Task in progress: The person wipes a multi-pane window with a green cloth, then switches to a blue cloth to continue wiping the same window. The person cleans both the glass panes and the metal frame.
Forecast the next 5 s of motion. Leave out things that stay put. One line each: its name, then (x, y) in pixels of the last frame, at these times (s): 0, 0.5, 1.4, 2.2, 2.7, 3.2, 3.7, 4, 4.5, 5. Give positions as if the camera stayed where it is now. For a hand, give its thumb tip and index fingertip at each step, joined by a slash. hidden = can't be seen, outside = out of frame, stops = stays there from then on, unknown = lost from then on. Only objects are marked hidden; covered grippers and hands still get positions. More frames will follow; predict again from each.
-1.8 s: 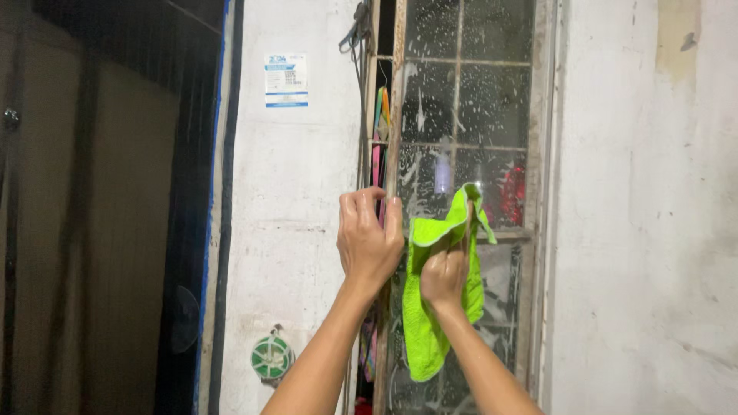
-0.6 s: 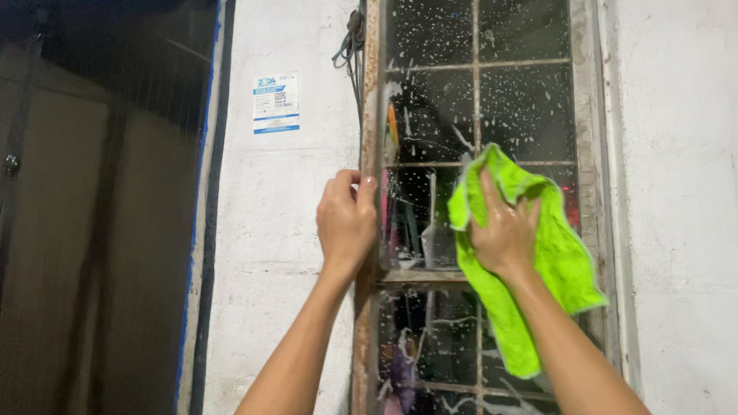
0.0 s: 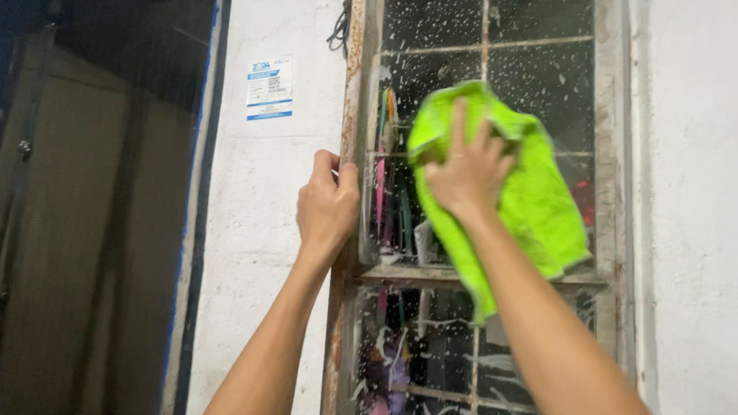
green cloth: (507, 196) (511, 166) (436, 183) (404, 197) (416, 153) (418, 148) (412, 83) (528, 82) (417, 32) (432, 19)
hinged glass window with rusty metal frame: (479, 236) (460, 218) (458, 192) (458, 192) (458, 192) (458, 192) (450, 197) (450, 172) (450, 151) (449, 151)
left hand: (348, 162)/(342, 170) (346, 122)/(331, 121) (374, 136)/(360, 81) (383, 152)/(380, 149) (380, 169)/(380, 131) (472, 158)/(424, 121) (443, 86)/(410, 59) (550, 98)/(534, 66) (439, 33)/(416, 6) (450, 26)/(436, 15)
right hand: (428, 164)/(464, 97) (460, 123)/(486, 78) (409, 120)/(395, 99) (392, 249)/(404, 237) (467, 182)/(448, 164) (466, 171)/(460, 137) (554, 123)/(565, 99) (558, 125)/(578, 98) (563, 93)/(573, 72) (557, 101)/(571, 71)

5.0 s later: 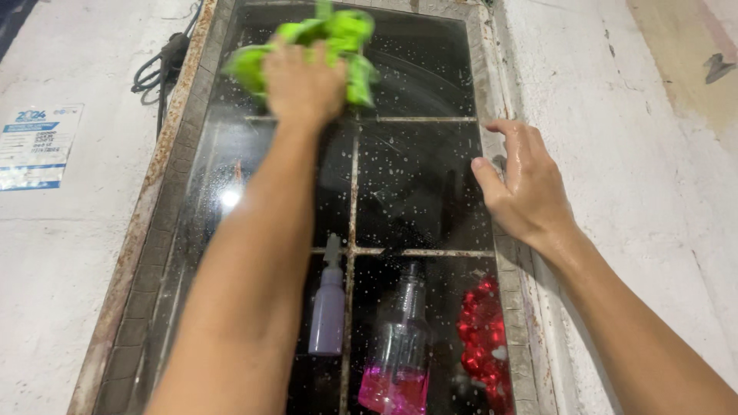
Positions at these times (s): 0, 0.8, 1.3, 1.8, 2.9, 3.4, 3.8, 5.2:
green cloth: (311, 55) (273, 33) (443, 80) (263, 75) (441, 359) outside outside outside
hinged glass window with rusty metal frame: (340, 231) (338, 209) (327, 210) (344, 221) (320, 368) outside outside outside
left hand: (335, 66)/(318, 53) (303, 39)/(281, 38) (452, 99)/(444, 76) (296, 85)/(272, 60) outside/(466, 352) outside outside outside
right hand: (479, 164)/(492, 126) (467, 159)/(487, 124) (464, 160)/(493, 116) (475, 162)/(495, 124) (496, 409)/(509, 349) outside outside outside

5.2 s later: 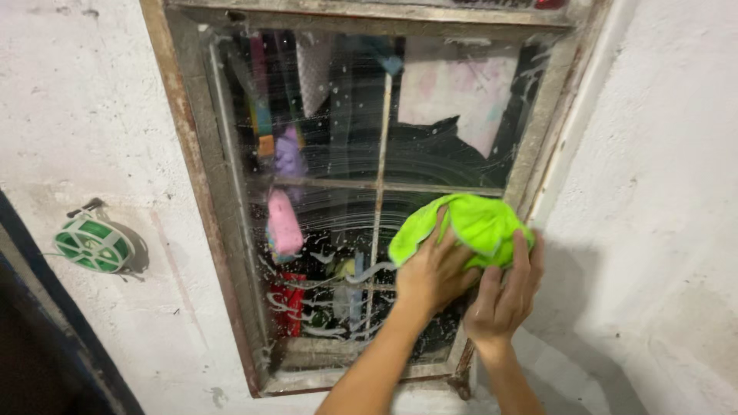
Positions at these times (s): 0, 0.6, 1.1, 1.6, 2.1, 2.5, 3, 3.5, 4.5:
green cloth: (467, 231) (418, 262) (302, 319) (393, 367) (316, 388) (329, 413) (344, 394) (325, 353) (327, 101)
hinged glass window with rusty metal frame: (369, 167) (358, 195) (374, 217) (371, 235) (379, 236) stops
left hand: (482, 273)/(482, 230) (444, 290)/(431, 262) (347, 323)/(313, 296) (392, 389)/(387, 382) (310, 401)/(322, 388) (294, 406)/(314, 391) (308, 373)/(305, 372) (253, 324)/(242, 318) (293, 79)/(267, 35)
right hand: (499, 264)/(519, 233) (459, 293)/(474, 265) (463, 330)/(475, 306) (460, 364)/(469, 340) (384, 403)/(389, 380) (379, 401)/(373, 386) (389, 337)/(383, 330) (401, 307)/(398, 296) (334, 98)/(366, 37)

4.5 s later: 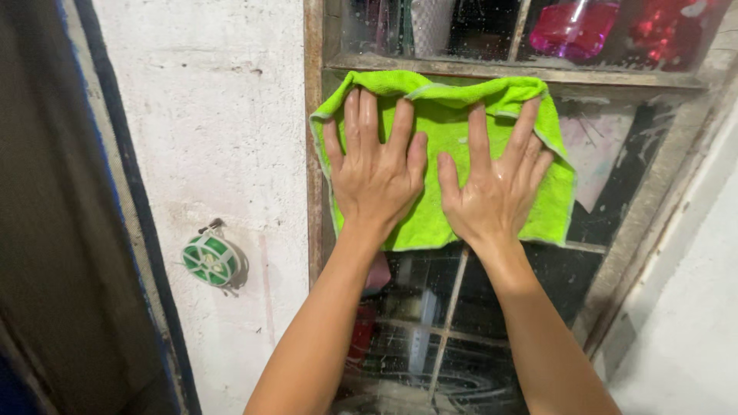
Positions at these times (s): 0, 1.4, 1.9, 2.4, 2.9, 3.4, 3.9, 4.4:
green cloth: (441, 156) outside (517, 348) (562, 162) (534, 225) (465, 412) outside (589, 176)
hinged glass window with rusty metal frame: (490, 173) (490, 173) (490, 173) (490, 173) (490, 173) (490, 173) (490, 173) (481, 217)
left hand: (415, 136)/(401, 101) outside (445, 298)/(444, 276) (517, 116)/(518, 100) (511, 238)/(520, 199) outside/(438, 408) outside (555, 212)/(586, 182)
right hand: (444, 153)/(483, 106) outside (584, 322)/(589, 306) (650, 106)/(632, 100) (523, 242)/(559, 201) outside/(483, 413) outside (615, 347)/(582, 326)

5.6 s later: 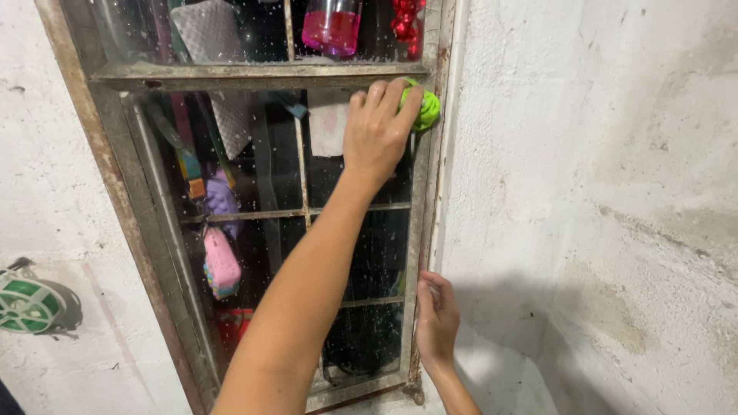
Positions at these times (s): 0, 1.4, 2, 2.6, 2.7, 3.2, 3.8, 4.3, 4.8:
green cloth: (419, 107) outside outside (376, 18) (351, 42) (81, 45) (15, 189) outside (228, 133)
hinged glass window with rusty metal frame: (288, 173) (258, 38) outside outside outside (262, 7) (143, 28) outside (337, 25)
left hand: (406, 104)/(416, 85) outside outside (379, 50)/(392, 32) (346, 70)/(361, 53) (64, 74)/(79, 46) outside/(12, 154) outside (205, 152)/(217, 72)
right hand: (422, 285)/(419, 275) (403, 23)/outside outside (380, 16)/outside (368, 26)/outside (186, 109)/(206, 78) (45, 205)/(58, 155) outside outside/(394, 380)

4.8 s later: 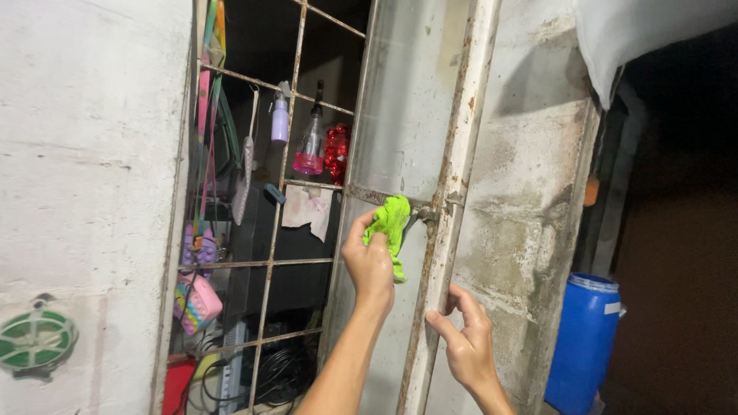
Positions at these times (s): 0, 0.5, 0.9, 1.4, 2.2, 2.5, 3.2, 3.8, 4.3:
green cloth: (390, 231) (419, 155) (438, 152) (446, 165) (430, 100) (413, 86) (418, 53) (401, 29) (438, 3)
hinged glass window with rusty metal frame: (404, 202) (390, 196) (414, 200) (423, 205) (448, 197) (452, 175) (476, 114) (492, 85) (496, 85)
left hand: (381, 235)/(383, 213) (408, 175)/(409, 147) (443, 178)/(437, 147) (440, 175)/(445, 163) (426, 115)/(424, 91) (426, 101)/(411, 80) (420, 59)/(411, 54) (415, 42)/(397, 27) (437, 31)/(441, 14)
right hand: (433, 314)/(442, 289) (449, 174)/(468, 167) (475, 180)/(487, 177) (494, 188)/(504, 191) (528, 138)/(537, 144) (523, 116)/(541, 113) (532, 61)/(562, 45) (543, 24)/outside (552, 17)/outside

